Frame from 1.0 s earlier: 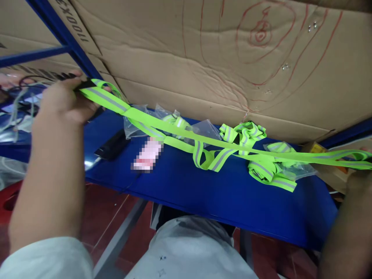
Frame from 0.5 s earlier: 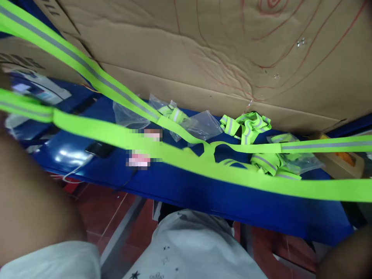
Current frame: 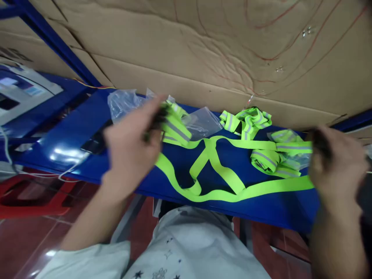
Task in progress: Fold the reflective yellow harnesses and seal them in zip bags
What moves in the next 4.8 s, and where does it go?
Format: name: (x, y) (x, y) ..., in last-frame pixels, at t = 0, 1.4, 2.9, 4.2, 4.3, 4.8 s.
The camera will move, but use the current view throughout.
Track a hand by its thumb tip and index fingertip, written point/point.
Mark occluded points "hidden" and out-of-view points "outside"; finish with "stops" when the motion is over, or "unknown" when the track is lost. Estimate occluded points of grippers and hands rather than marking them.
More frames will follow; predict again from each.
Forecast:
reflective yellow harness: (210, 159) (220, 166) (216, 170) (207, 169) (207, 166) (208, 163)
left hand: (171, 131)/(183, 106) (233, 164)/(235, 141) (231, 148)/(230, 153) (229, 150)/(229, 142) (230, 150)/(231, 143) (231, 153)/(235, 148)
right hand: (295, 150)/(299, 127) (239, 148)/(246, 123) (247, 156)/(236, 157) (222, 129)/(219, 125) (224, 124)/(223, 127) (226, 119)/(223, 114)

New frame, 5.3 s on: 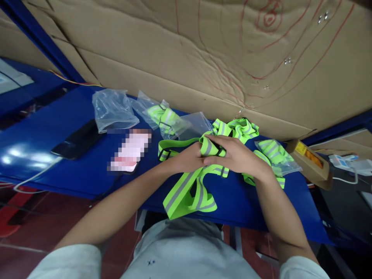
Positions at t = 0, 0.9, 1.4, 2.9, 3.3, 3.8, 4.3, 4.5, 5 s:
reflective yellow harness: (199, 172) (210, 160) (205, 168) (207, 169) (211, 173) (219, 163) (225, 164) (221, 163) (218, 157)
right hand: (202, 163)/(200, 136) (220, 135)/(221, 146) (208, 151)/(202, 136) (206, 162)/(204, 141) (210, 162)/(206, 146) (223, 153)/(220, 146) (224, 141)/(219, 138) (222, 141)/(214, 141) (215, 141)/(215, 127)

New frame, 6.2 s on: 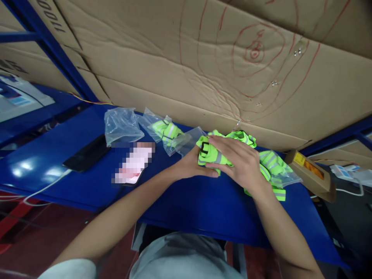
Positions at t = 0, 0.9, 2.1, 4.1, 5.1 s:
reflective yellow harness: (212, 153) (211, 174) (224, 154) (204, 160) (224, 148)
right hand: (209, 164)/(209, 141) (199, 174)/(198, 155) (228, 142)/(231, 132) (199, 170)/(202, 142) (228, 143)/(233, 127)

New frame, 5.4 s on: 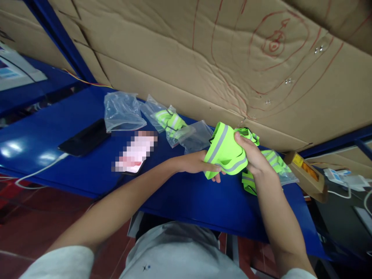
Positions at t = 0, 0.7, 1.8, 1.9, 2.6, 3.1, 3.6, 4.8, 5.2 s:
reflective yellow harness: (226, 151) (220, 148) (224, 150) (224, 147) (221, 148) (221, 151) (217, 153) (218, 166) (219, 168)
left hand: (225, 172)/(224, 177) (216, 159)/(213, 158) (223, 153)/(212, 126) (226, 154)/(212, 129) (225, 173)/(225, 160) (220, 175)/(217, 172) (211, 175)/(212, 174) (222, 180)/(218, 181) (223, 178)/(213, 182)
right hand: (233, 134)/(221, 139) (220, 147)/(224, 129) (226, 147)/(224, 125) (228, 145)/(227, 124) (224, 149)/(222, 129) (224, 143)/(218, 136) (217, 143)/(212, 140) (222, 167)/(224, 148) (212, 180)/(220, 151)

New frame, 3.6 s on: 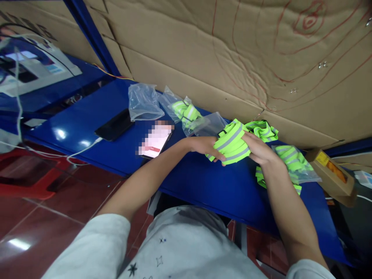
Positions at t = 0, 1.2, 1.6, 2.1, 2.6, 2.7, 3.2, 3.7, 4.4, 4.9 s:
reflective yellow harness: (231, 143) (232, 156) (233, 158) (234, 157) (240, 156) (239, 153) (248, 151) (265, 152) (251, 158) (249, 158)
clear zip bag: (209, 125) (209, 125) (209, 125) (209, 125) (209, 125) (209, 125) (209, 125) (214, 150) (205, 152) (201, 147)
left hand: (225, 164)/(225, 164) (236, 169)/(231, 171) (237, 168)/(226, 172) (237, 166)/(220, 166) (237, 161)/(242, 154) (238, 157)/(242, 148) (248, 157)/(247, 140) (216, 160)/(218, 157) (226, 167)/(228, 137) (229, 164)/(224, 133)
right hand: (233, 133)/(227, 131) (236, 158)/(239, 140) (226, 169)/(234, 142) (229, 166)/(236, 142) (239, 164)/(241, 142) (236, 162)/(242, 141) (249, 152)/(251, 145) (272, 148)/(268, 144) (250, 159)/(256, 150) (245, 159)/(253, 150)

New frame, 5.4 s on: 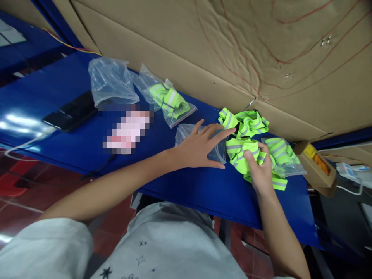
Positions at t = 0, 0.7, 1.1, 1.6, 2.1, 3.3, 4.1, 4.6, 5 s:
reflective yellow harness: (243, 155) (224, 162) (222, 163) (223, 166) (212, 171) (192, 169) (205, 165) (204, 162) (202, 163)
clear zip bag: (200, 144) (191, 145) (190, 146) (190, 151) (182, 152) (190, 170) (206, 165) (207, 159) (205, 161)
left hand: (224, 168)/(233, 130) (215, 176)/(231, 143) (216, 179)/(229, 142) (217, 184)/(237, 154) (212, 178)/(234, 148) (226, 178)/(257, 156) (228, 153)/(227, 154) (226, 142)/(229, 141) (224, 142)/(224, 144)
right hand: (244, 151)/(249, 144) (226, 158)/(228, 148) (223, 161)/(221, 155) (222, 161)/(228, 151) (212, 175)/(211, 161) (218, 202)/(209, 176) (225, 165)/(223, 155) (231, 161)/(231, 156) (235, 156)/(235, 157)

